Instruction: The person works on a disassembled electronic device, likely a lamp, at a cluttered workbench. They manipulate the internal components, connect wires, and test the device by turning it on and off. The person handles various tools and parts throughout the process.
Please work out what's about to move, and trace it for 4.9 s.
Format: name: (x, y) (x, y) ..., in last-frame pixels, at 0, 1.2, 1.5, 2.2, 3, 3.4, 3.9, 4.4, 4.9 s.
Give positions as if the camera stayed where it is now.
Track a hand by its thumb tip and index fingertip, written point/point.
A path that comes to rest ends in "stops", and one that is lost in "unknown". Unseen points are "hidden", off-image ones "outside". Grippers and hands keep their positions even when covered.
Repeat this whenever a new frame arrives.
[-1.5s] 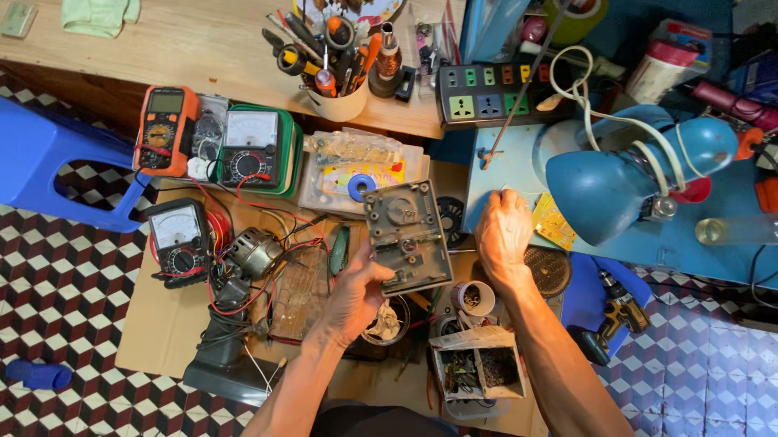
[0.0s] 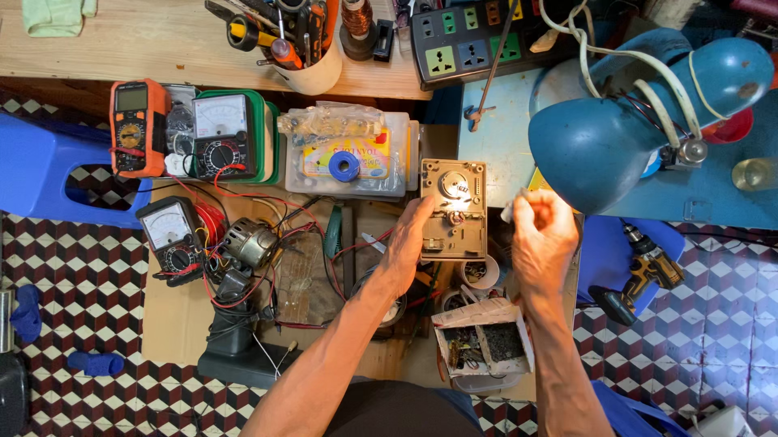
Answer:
gray plastic device casing: (453, 209) (528, 201) (535, 205) (488, 206) (501, 211) (502, 210) (500, 186) (491, 182) (500, 177)
small folded piece of sandpaper: (511, 209) (528, 267) (523, 270) (522, 267) (541, 251) (556, 255) (554, 229) (541, 211) hidden
left hand: (428, 203)/(436, 200) (508, 214)/(511, 203) (510, 222)/(515, 210) (456, 209)/(465, 200) (486, 230)/(494, 220) (489, 233)/(492, 224) (487, 200)/(486, 189) (486, 203)/(478, 190) (498, 192)/(491, 183)
right hand: (519, 199)/(522, 199) (536, 258)/(525, 251) (530, 259)/(519, 253) (532, 252)/(522, 246) (549, 240)/(540, 237) (560, 243)/(550, 237) (559, 229)/(553, 225) (546, 211)/(540, 214) (535, 197)/(531, 201)

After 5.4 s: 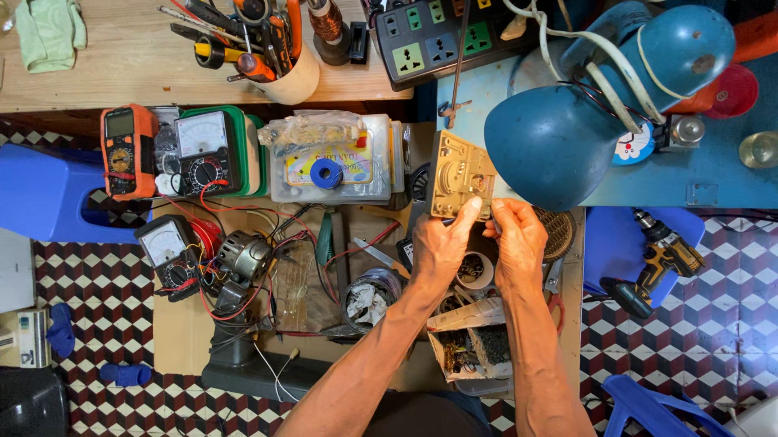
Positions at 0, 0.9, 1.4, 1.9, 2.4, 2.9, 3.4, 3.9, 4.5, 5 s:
left hand: (474, 204)/(472, 201) (476, 201)/(478, 207) (468, 201)/(470, 197) (458, 197)/(466, 185) (473, 198)/(471, 190) stops
right hand: (497, 202)/(495, 204) (500, 202)/(495, 203) (497, 193)/(494, 195) (499, 189)/(501, 193) (503, 193)/(502, 193) (503, 187)/(502, 201) (504, 186)/(504, 196) (505, 185)/(504, 196) (510, 182)/(506, 191) (508, 182)/(506, 189)

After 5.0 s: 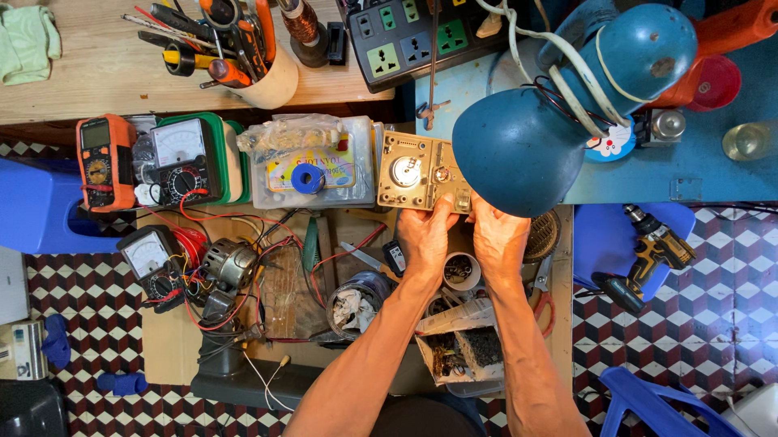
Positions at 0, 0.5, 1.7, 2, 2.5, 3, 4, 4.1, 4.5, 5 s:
small folded piece of sandpaper: hidden hidden hidden hidden (474, 190) (455, 192) (456, 194) (457, 198) (489, 210) (483, 226)
right hand: (476, 188)/(475, 194) (473, 187)/(475, 189) (457, 191)/(465, 195) (456, 190)/(463, 193) (476, 193)/(478, 192) (459, 196)/(459, 205) (460, 193)/(460, 205) (458, 198)/(461, 208) (493, 209)/(494, 200) (490, 218)/(489, 211)

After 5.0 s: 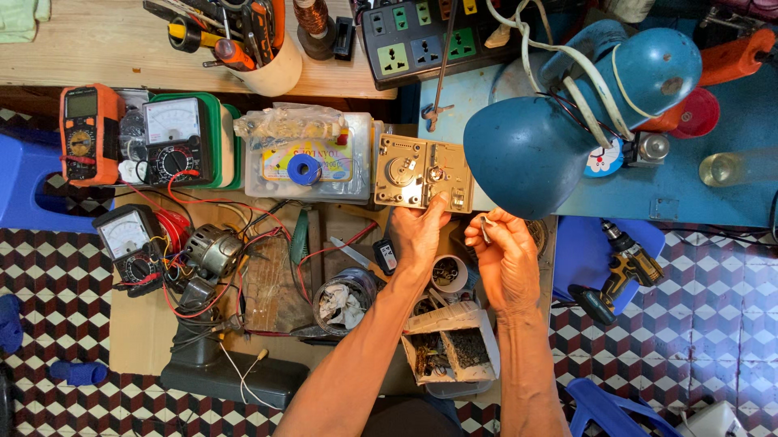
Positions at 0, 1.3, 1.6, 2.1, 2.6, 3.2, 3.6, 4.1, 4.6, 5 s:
gray plastic device casing: (423, 174) (421, 170) (424, 166) (430, 162) stops
small folded piece of sandpaper: (485, 229) (456, 205) (455, 208) hidden hidden hidden hidden hidden hidden hidden
left hand: (443, 196)/(435, 190) (437, 197)/(429, 211) (439, 194)/(430, 205) (443, 193)/(435, 199) (445, 195)/(436, 200) (446, 194)/(438, 198) (446, 196)/(440, 201) (446, 194)/(438, 198) (447, 197)/(443, 205) (446, 194)/(439, 200)
right hand: (492, 223)/(491, 215) (460, 202)/(459, 202) (461, 204)/(459, 209) (465, 204)/(463, 206) (468, 207)/(462, 209) (464, 204)/(461, 210) (468, 206)/(463, 210) (471, 206)/(465, 208) (464, 200)/(461, 207) (463, 203)/(460, 207)

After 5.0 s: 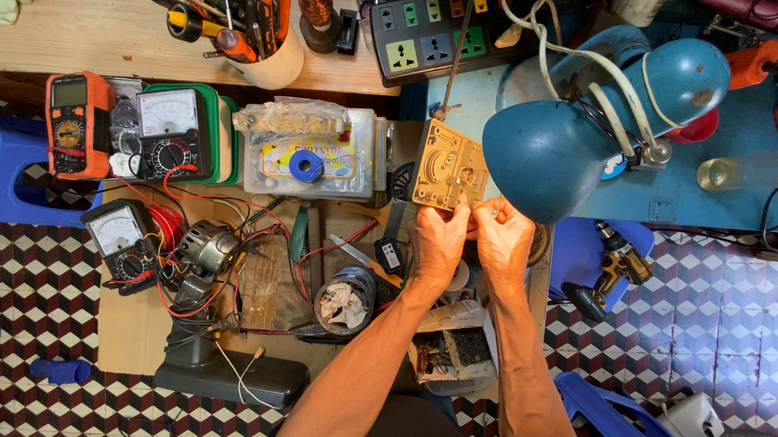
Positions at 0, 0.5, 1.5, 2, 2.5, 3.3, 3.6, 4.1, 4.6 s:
left hand: (463, 198)/(454, 203) (463, 198)/(455, 202) (462, 198)/(454, 201) (460, 196)/(452, 206) (460, 196)/(451, 201) (454, 192)/(448, 197) (454, 190)/(444, 186) (456, 190)/(447, 191) (454, 188)/(444, 185)
right hand: (478, 207)/(475, 211) (480, 203)/(476, 210) (477, 203)/(476, 209) (480, 203)/(475, 210) (477, 204)/(476, 212) (487, 202)/(483, 205) (481, 197)/(480, 202) (483, 198)/(479, 208) (483, 189)/(482, 195)

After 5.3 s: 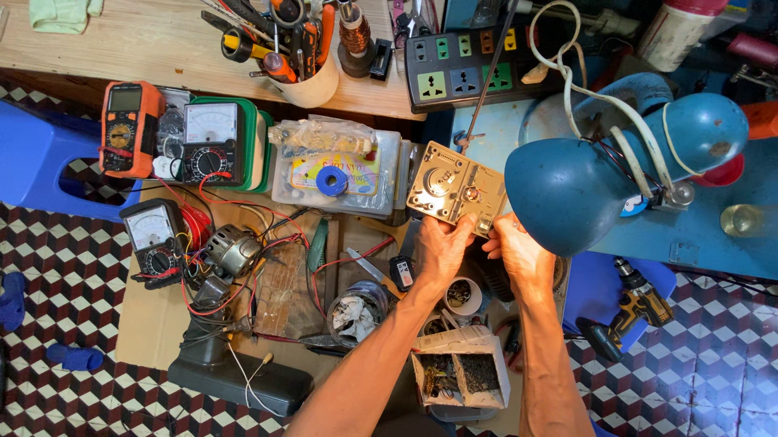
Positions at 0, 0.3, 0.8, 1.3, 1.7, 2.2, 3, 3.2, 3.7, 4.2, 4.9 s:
gray plastic device casing: (458, 188) (456, 188) (432, 194) (246, 218) (70, 240) (66, 336) outside outside (283, 314) outside outside
left hand: (472, 218)/(462, 217) (471, 216)/(464, 217) (443, 224)/(442, 217) (265, 248)/(273, 234) (97, 280)/(120, 264) (94, 376)/(113, 321) outside outside/(18, 355) (319, 399)/(343, 362) outside outside
right hand: (499, 220)/(496, 227) (498, 217)/(495, 224) (478, 228)/(475, 233) (339, 218)/(344, 221) (205, 232)/(219, 232) (230, 261)/(237, 253) (82, 334)/(111, 311) (118, 317)/(141, 308) (397, 390)/(403, 385) outside outside

